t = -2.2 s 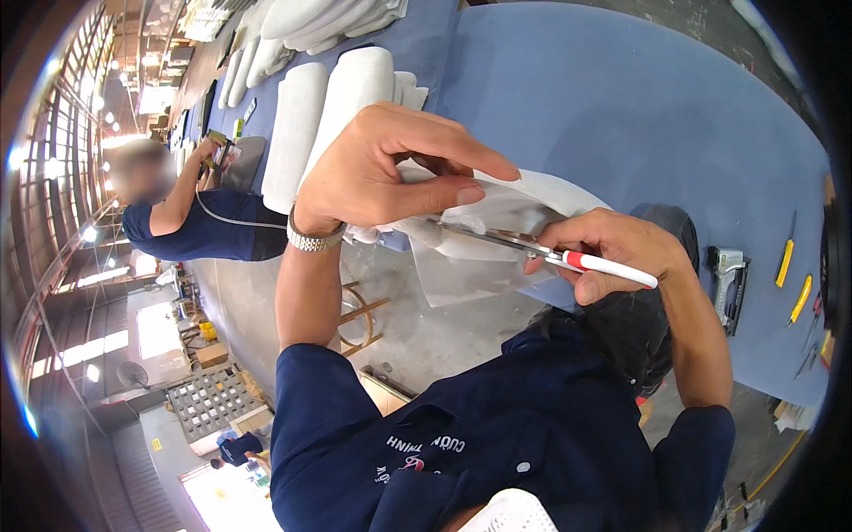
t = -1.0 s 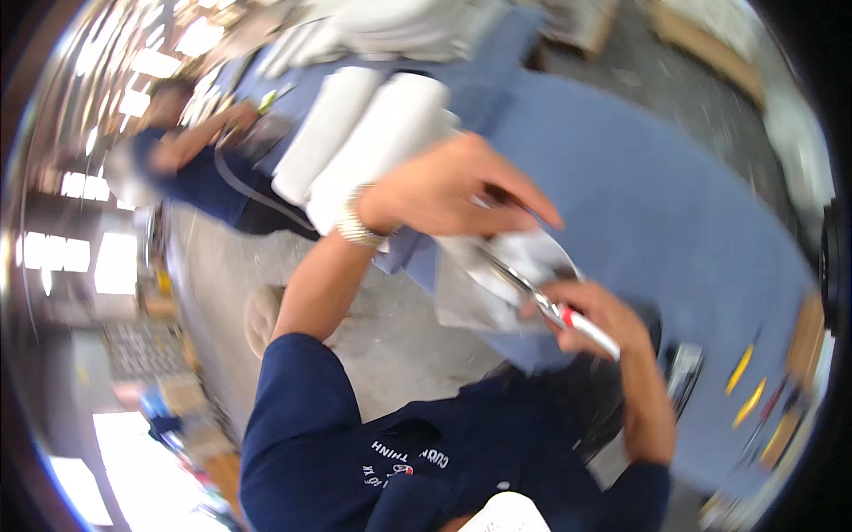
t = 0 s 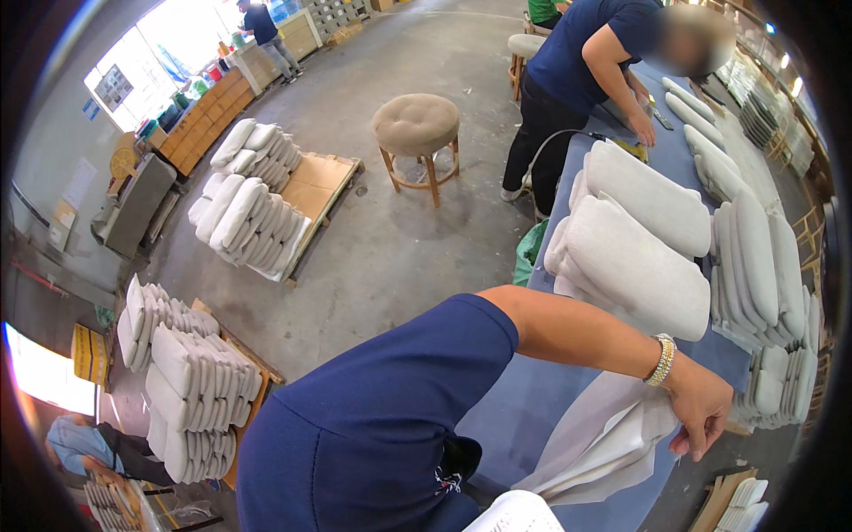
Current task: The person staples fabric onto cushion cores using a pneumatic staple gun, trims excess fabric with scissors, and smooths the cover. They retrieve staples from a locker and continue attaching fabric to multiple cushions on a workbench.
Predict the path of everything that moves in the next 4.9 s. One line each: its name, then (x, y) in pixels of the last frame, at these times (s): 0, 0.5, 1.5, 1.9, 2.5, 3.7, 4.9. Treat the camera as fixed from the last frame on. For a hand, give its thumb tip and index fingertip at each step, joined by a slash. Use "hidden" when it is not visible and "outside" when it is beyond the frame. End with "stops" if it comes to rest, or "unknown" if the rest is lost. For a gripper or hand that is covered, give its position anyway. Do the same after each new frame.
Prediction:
grey fabric-covered cushion: (606, 439) (602, 442) (589, 407) (614, 435) (629, 420) (620, 456) (614, 452)
left hand: (689, 459)/(685, 456) (690, 487)/(687, 483) (711, 390)/(706, 401) (553, 320)/(558, 319) (423, 366)/(426, 363) (468, 403)/(469, 389) (512, 467)/(544, 455)
right hand: (578, 499)/(591, 492) (619, 518)/(658, 521) (632, 407)/(668, 409) (675, 442)/(691, 440) (697, 410)/(708, 415) (693, 479)/(702, 489) (636, 480)/(655, 475)

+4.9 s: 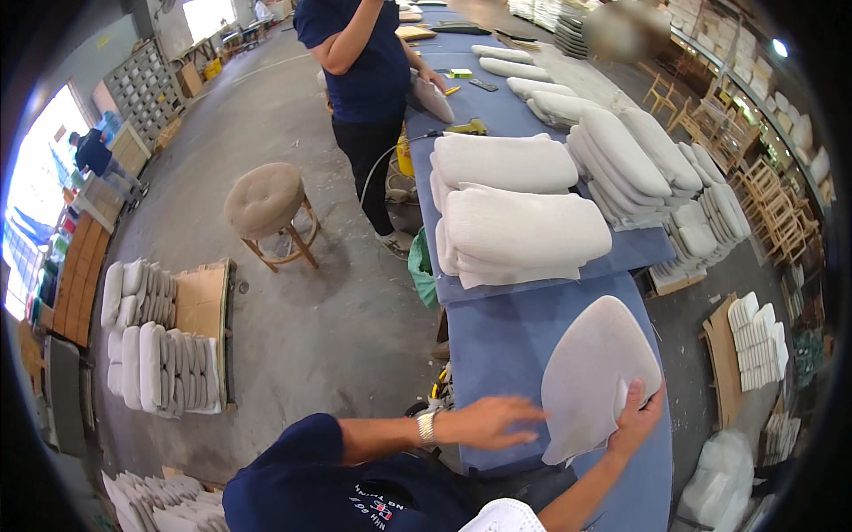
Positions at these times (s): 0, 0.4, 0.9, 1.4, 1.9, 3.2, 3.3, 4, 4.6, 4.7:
grey fabric-covered cushion: (599, 376) (554, 387) (541, 378) (545, 387) (545, 397) (508, 468) (509, 468) (524, 465) (535, 447) (537, 447)
left hand: (529, 443)/(545, 417) (600, 387)/(594, 381) (588, 353)/(576, 355) (578, 333)/(572, 347) (552, 303)/(549, 333) (557, 484)/(568, 464) (556, 487)/(571, 464) (552, 476)/(596, 456) (565, 454)/(591, 448) (566, 453)/(590, 450)
right hand: (634, 383)/(646, 368) (576, 416)/(599, 384) (550, 417)/(588, 382) (563, 408)/(581, 385) (544, 397)/(564, 377) (547, 500)/(547, 495) (548, 499)/(551, 496) (583, 475)/(588, 473) (584, 460)/(589, 462) (586, 461)/(592, 464)

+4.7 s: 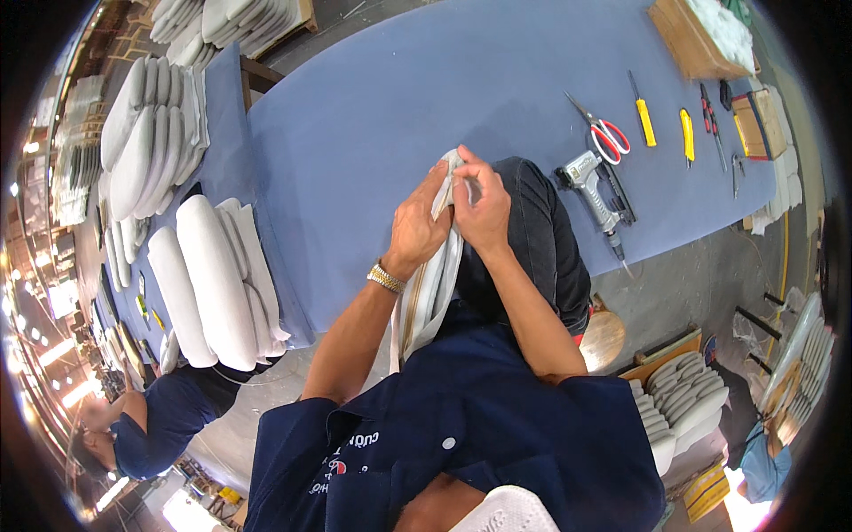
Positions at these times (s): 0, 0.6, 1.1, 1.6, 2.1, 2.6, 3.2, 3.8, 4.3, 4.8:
grey fabric-covered cushion: (429, 266) (439, 266) (429, 256) (435, 266) (408, 257) (410, 255) (429, 255) (427, 245) (423, 252) (418, 244)
silver pneumatic staple gun: (594, 192) (594, 192) (594, 192) (594, 192) (591, 182) (547, 151) (483, 165) (488, 175) (480, 182) (491, 169)
left hand: (446, 207)/(443, 166) (457, 209)/(456, 173) (457, 152)/(462, 135) (477, 199)/(463, 151) (444, 183)/(420, 146) (427, 166)/(404, 147) (446, 181)/(427, 163) (443, 193)/(428, 161) (446, 201)/(422, 152) (439, 181)/(420, 148)
right hand: (456, 177)/(464, 165) (461, 170)/(470, 154) (458, 176)/(466, 151) (479, 185)/(472, 163) (586, 199)/(604, 176) (534, 175)/(541, 153) (485, 193)/(482, 172) (488, 195)/(481, 171) (480, 203)/(473, 173) (489, 196)/(485, 171)

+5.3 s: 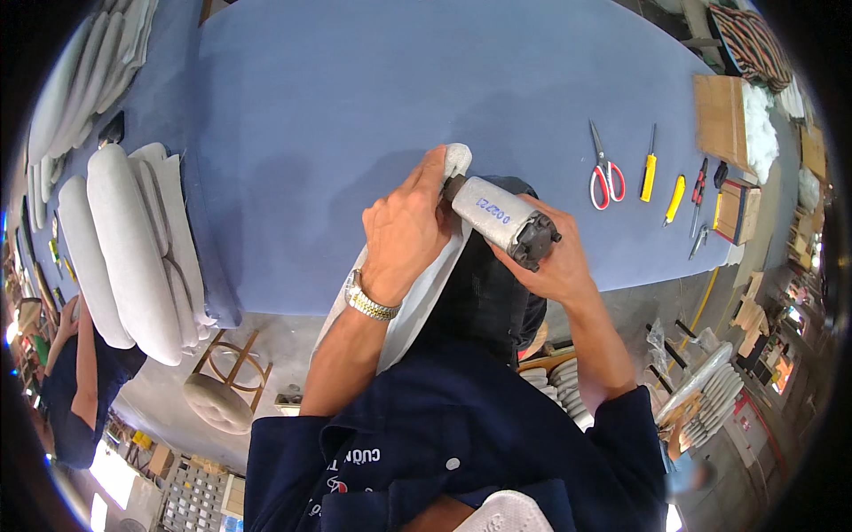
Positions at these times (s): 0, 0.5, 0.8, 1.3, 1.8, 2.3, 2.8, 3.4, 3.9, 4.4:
grey fabric-covered cushion: (406, 266) (407, 266) (406, 265) (403, 262) (390, 258) (391, 252) (401, 258) (404, 256) (413, 268) (439, 303)
silver pneumatic staple gun: (501, 221) (507, 223) (500, 227) (497, 226) (472, 212) (472, 219) (487, 232) (490, 224) (506, 218) (570, 155)
left hand: (437, 207)/(441, 148) (445, 203)/(443, 155) (440, 209)/(444, 156) (437, 202)/(441, 153) (410, 179)/(409, 147) (410, 165)/(413, 157) (418, 171)/(417, 147) (419, 178)/(425, 154) (433, 182)/(436, 162) (456, 283)/(468, 249)
right hand: (491, 242)/(494, 212) (495, 242)/(500, 212) (493, 251)/(494, 209) (490, 250)/(491, 208) (465, 230)/(464, 197) (461, 242)/(464, 195) (477, 255)/(483, 204) (479, 244)/(486, 199) (496, 247)/(504, 204) (560, 168)/(573, 151)

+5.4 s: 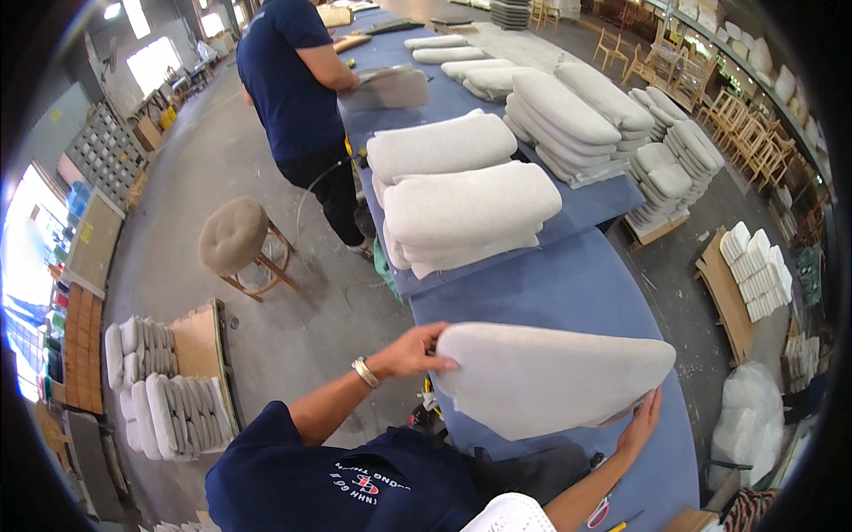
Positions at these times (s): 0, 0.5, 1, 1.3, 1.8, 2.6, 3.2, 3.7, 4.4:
grey fabric-covered cushion: (549, 376) (537, 400) (541, 390) (542, 393) (521, 376) (546, 397) (527, 396) (527, 396) (536, 397)
left hand: (455, 366)/(465, 337) (479, 420)/(491, 386) (493, 420)/(509, 379) (493, 428)/(512, 383) (488, 388)/(495, 357) (497, 439)/(516, 390) (597, 367)/(601, 340) (637, 344)/(616, 340) (481, 431)/(495, 388)
right hand: (647, 396)/(649, 384) (542, 422)/(560, 424) (547, 413)/(542, 415) (538, 414)/(529, 417) (535, 415)/(533, 418) (584, 384)/(567, 395) (571, 385)/(558, 394) (570, 386)/(560, 394) (576, 384)/(565, 392)

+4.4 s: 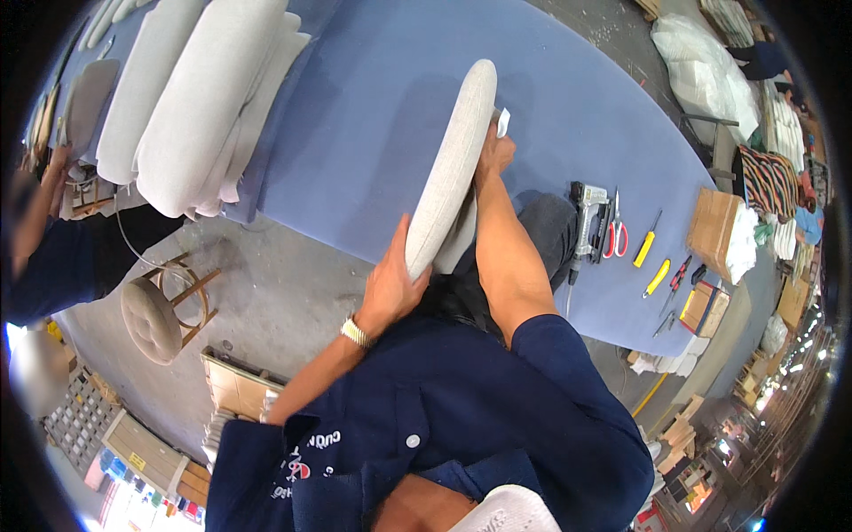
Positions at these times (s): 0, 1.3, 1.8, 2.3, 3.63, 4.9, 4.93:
grey fabric-covered cushion: (455, 173) (445, 190) (470, 151) (446, 171) (506, 198) (514, 187) (514, 183)
left hand: (429, 266)/(401, 214) (492, 88)/(471, 44) (461, 218)/(433, 163) (415, 274)/(393, 253) (423, 195)/(432, 196) (445, 233)/(439, 213) (442, 230)/(437, 212)
right hand: (489, 121)/(486, 134) (468, 181)/(459, 196) (478, 173)/(456, 197) (480, 165)/(462, 188) (471, 243)/(469, 275) (464, 206)/(463, 237) (461, 201)/(461, 232)

